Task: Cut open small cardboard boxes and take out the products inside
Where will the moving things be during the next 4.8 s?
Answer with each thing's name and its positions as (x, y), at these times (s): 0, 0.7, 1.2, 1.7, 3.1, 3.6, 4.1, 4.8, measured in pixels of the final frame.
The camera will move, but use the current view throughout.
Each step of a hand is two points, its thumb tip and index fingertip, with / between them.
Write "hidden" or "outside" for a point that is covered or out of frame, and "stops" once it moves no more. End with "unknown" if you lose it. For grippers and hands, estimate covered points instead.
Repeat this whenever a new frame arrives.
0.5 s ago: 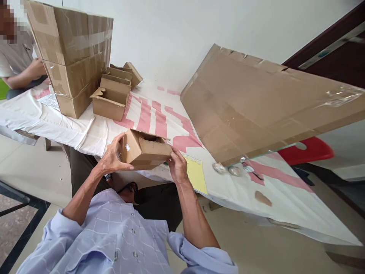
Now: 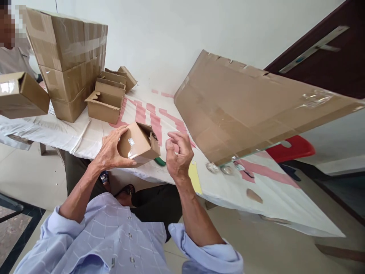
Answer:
small cardboard box with red product: (139, 144) (139, 142) (139, 143) (140, 144) (142, 143) (135, 140) (124, 141) (126, 141)
small white sticker: (131, 142) (138, 141) (139, 139) (141, 139) (142, 138) (213, 135) (209, 162) (191, 154)
left hand: (134, 164)/(130, 129) (141, 161)/(139, 128) (142, 161)/(141, 127) (143, 160)/(142, 126) (144, 159)/(144, 127) (127, 152)/(119, 122) (113, 153)/(110, 120) (116, 157)/(113, 122)
right hand: (165, 142)/(162, 137) (140, 136)/(138, 141) (140, 135)/(137, 138) (141, 133)/(138, 137) (142, 131)/(141, 138) (213, 135)/(212, 138) (209, 162)/(208, 163) (193, 156)/(192, 156)

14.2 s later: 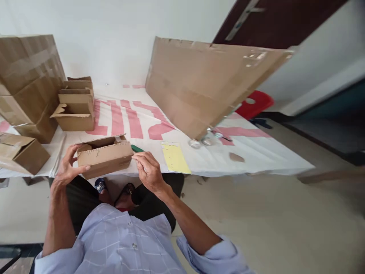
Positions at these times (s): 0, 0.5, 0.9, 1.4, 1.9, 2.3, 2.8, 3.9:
left hand: (92, 166)/(84, 147) (93, 162)/(85, 144) (93, 160)/(85, 144) (91, 163)/(84, 146) (92, 168)/(86, 149) (92, 169)/(87, 149) (93, 169)/(89, 152) (92, 168)/(89, 153)
right hand: (138, 161)/(130, 160) (170, 152)/(164, 149) (171, 151)/(165, 148) (147, 142)/(143, 139) (123, 145)/(119, 137) (123, 140)/(120, 143) (123, 139)/(124, 143) (119, 139)/(122, 142)

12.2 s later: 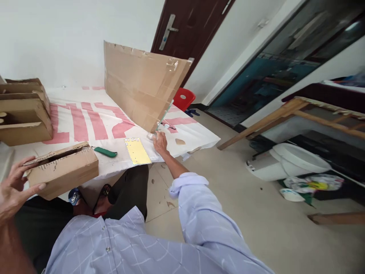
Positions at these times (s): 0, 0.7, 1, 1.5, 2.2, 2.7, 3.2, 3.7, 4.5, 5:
small cardboard box with red product: (63, 171) (65, 173) (68, 178) (72, 173) (68, 172) (68, 174) (68, 174) (69, 174) (69, 174) (66, 177)
left hand: (49, 180)/(40, 167) (48, 194)/(42, 163) (40, 213)/(42, 166) (39, 201)/(41, 166) (35, 183)/(39, 164) (33, 176)/(40, 162) (34, 172)/(41, 162) (34, 172)/(40, 163) (41, 171)/(42, 162) unknown
right hand: (153, 135)/(152, 132) (83, 176)/(73, 162) (94, 182)/(93, 190) (101, 179)/(98, 162) (93, 156)/(96, 154) (87, 150)/(96, 156) (91, 148)/(90, 150) (90, 153)/(90, 156) (93, 154)/(90, 158) (93, 173)/(92, 176)

